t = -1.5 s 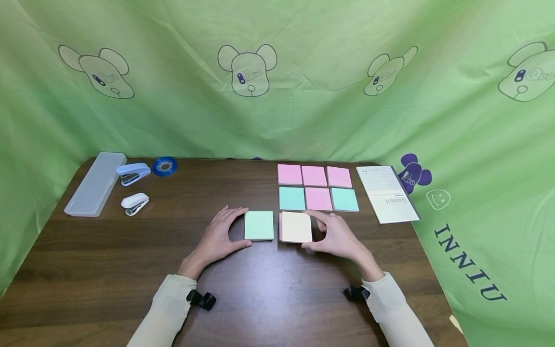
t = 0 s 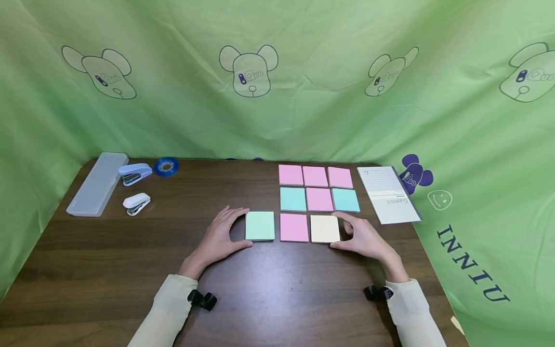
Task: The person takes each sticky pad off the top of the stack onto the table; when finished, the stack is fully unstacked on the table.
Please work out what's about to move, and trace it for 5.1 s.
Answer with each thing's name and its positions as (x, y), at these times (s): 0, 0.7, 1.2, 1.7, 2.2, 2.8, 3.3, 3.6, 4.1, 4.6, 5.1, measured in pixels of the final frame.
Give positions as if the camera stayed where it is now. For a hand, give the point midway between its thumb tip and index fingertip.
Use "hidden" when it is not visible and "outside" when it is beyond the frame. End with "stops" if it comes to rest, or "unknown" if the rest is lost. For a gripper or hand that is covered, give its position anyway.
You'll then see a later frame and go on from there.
right hand: (336, 231) (335, 233) (321, 230) (305, 227) (288, 225) (273, 227) (271, 228) (272, 227) (274, 229) (275, 227) (279, 223)

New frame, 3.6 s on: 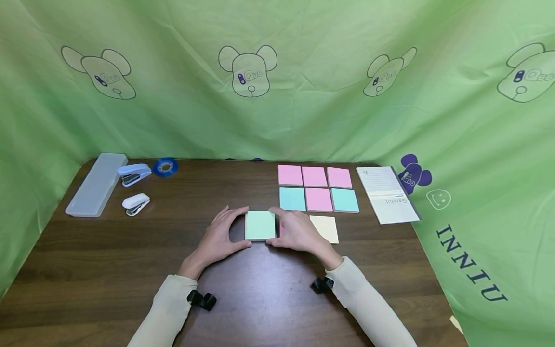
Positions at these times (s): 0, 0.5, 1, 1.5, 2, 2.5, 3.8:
light green sticky pad: (260, 225) (263, 226) (263, 224) (267, 220) (269, 203) (265, 196) (263, 197)
right hand: (271, 227) (273, 229) (275, 227) (278, 223) (279, 206) (274, 198) (273, 195)

